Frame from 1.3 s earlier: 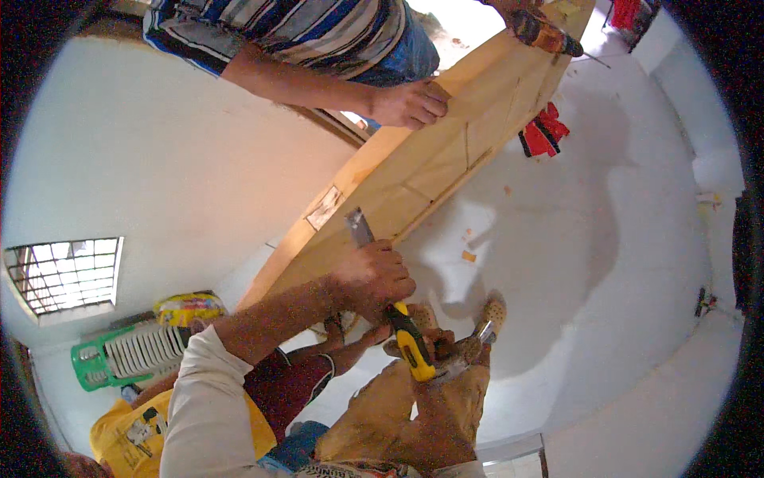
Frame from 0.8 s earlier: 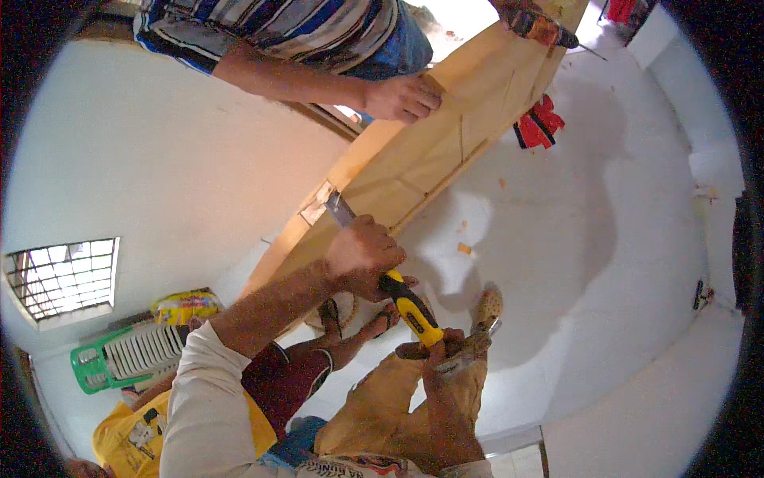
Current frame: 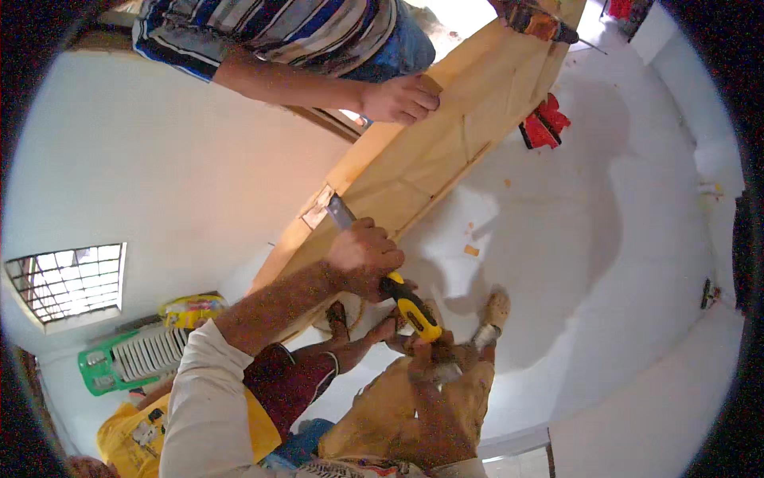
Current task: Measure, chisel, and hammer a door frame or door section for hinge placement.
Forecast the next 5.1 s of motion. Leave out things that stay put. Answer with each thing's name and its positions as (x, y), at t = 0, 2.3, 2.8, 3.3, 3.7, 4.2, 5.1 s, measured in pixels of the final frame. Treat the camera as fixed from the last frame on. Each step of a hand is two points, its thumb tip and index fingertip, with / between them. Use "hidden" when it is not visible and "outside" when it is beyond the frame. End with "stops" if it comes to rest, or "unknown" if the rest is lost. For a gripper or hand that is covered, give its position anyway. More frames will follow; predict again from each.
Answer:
claw hammer: (444, 356) (438, 358) (429, 356) (425, 348) (450, 351) (462, 360) (429, 355)
left hand: (395, 286)/(385, 266) (382, 285)/(379, 267) (375, 284)/(375, 266) (379, 279)/(370, 261) (401, 268)/(384, 255) (382, 291)/(382, 273) (380, 285)/(378, 267)
right hand: (418, 336)/(429, 331) (416, 337)/(421, 331) (421, 341)/(414, 335) (410, 334)/(414, 331) (447, 340)/(444, 336) (446, 350)/(453, 349) (419, 336)/(424, 336)

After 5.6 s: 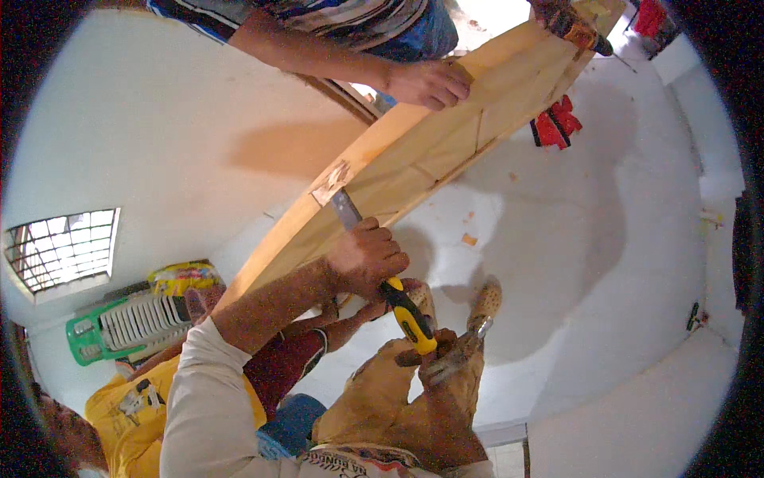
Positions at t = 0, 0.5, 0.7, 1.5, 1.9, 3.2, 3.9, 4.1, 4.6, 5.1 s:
chisel with yellow and black handle: (382, 274) (383, 268) (395, 264) (380, 255) (382, 271) (376, 286) (461, 307) (466, 309) (474, 305) (478, 307)
claw hammer: (448, 355) (453, 367) (435, 353) (444, 359) (448, 360) (448, 343) (487, 359) (494, 363) (498, 359) (502, 360)
left hand: (385, 289)/(391, 267) (381, 283)/(388, 259) (392, 280)/(400, 256) (383, 270)/(387, 247) (386, 287)/(387, 267) (389, 287)/(385, 269) (403, 273)/(415, 249) (332, 191)/(326, 173) (338, 136)/(332, 117) (313, 147)/(306, 148)
right hand: (426, 344)/(432, 341) (428, 346)/(431, 344) (424, 336)/(420, 330) (426, 337)/(427, 336) (429, 338)/(438, 334) (444, 321)/(423, 320) (470, 366)/(471, 344) (472, 360)/(475, 340) (478, 355)/(481, 338) (481, 356)/(483, 342)

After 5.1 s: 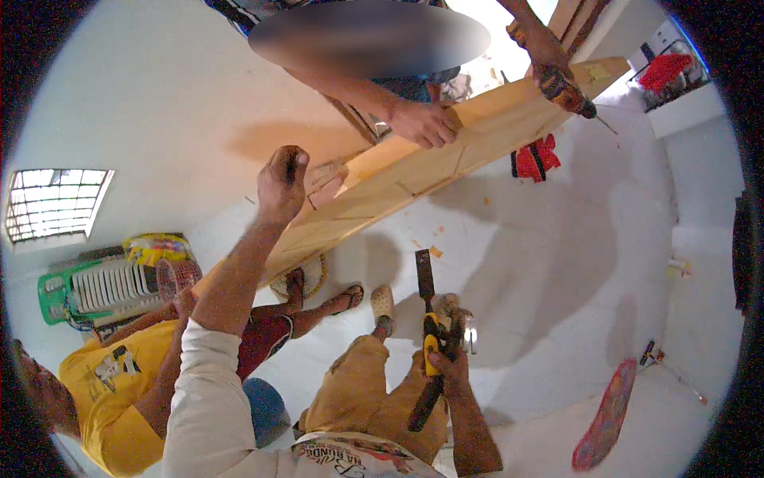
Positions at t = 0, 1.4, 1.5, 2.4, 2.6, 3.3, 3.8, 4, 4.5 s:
chisel with yellow and black handle: (429, 311) (351, 329) (364, 331) (464, 289) (469, 295) (441, 285) (401, 263) (398, 262) (390, 253)
claw hammer: (445, 358) (513, 46) (523, 33) (483, 81) stops
left hand: (306, 155)/(300, 154) (360, 319)/(357, 316) (368, 322)/(365, 320) (383, 242)/(358, 215) (355, 177)/(328, 162) (350, 198)/(333, 171) (360, 235)/(326, 184) (359, 232)/(324, 184) (356, 224)/(325, 187)
right hand: (428, 353)/(430, 342) (475, 15)/(478, 6) (488, 16)/(485, 14) (438, 333)/(441, 321) (451, 338)/(453, 328) (438, 324)/(438, 312) (404, 292)/(412, 286) (402, 291)/(411, 284) (392, 284)/(402, 284)

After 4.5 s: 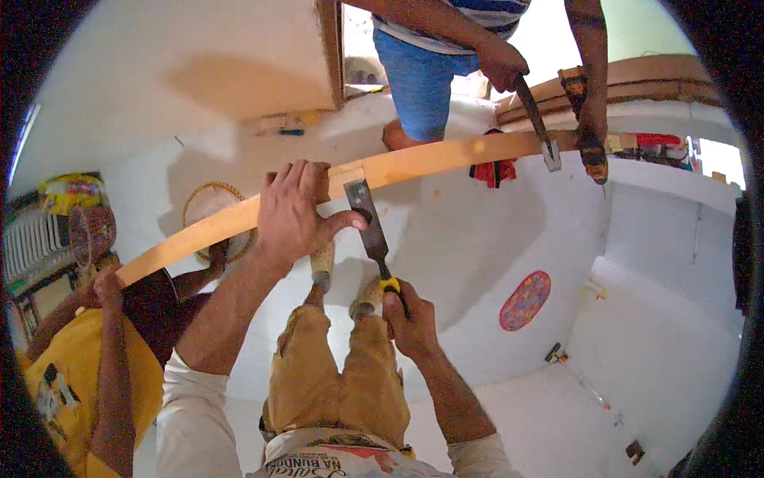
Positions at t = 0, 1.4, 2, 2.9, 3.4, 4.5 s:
chisel with yellow and black handle: (380, 257) (371, 243) (377, 263) (377, 253) (378, 258) (402, 274)
left hand: (361, 226)/(325, 169) (360, 216)/(326, 160) (361, 224)/(324, 167) (362, 220)/(324, 167) (360, 216)/(325, 167) (348, 165)/(340, 143)
right hand: (384, 295)/(386, 290) (377, 289)/(380, 278) (382, 291)/(385, 282) (382, 288)/(385, 281) (382, 287)/(386, 280) (401, 310)/(401, 301)

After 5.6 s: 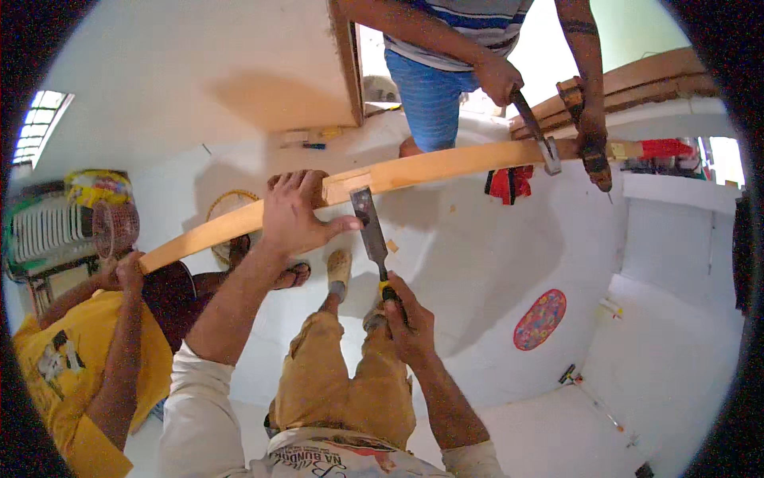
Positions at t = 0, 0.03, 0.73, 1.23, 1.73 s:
right hand: (386, 303)/(391, 277) (386, 303)/(391, 277) (377, 295)/(384, 269) stops

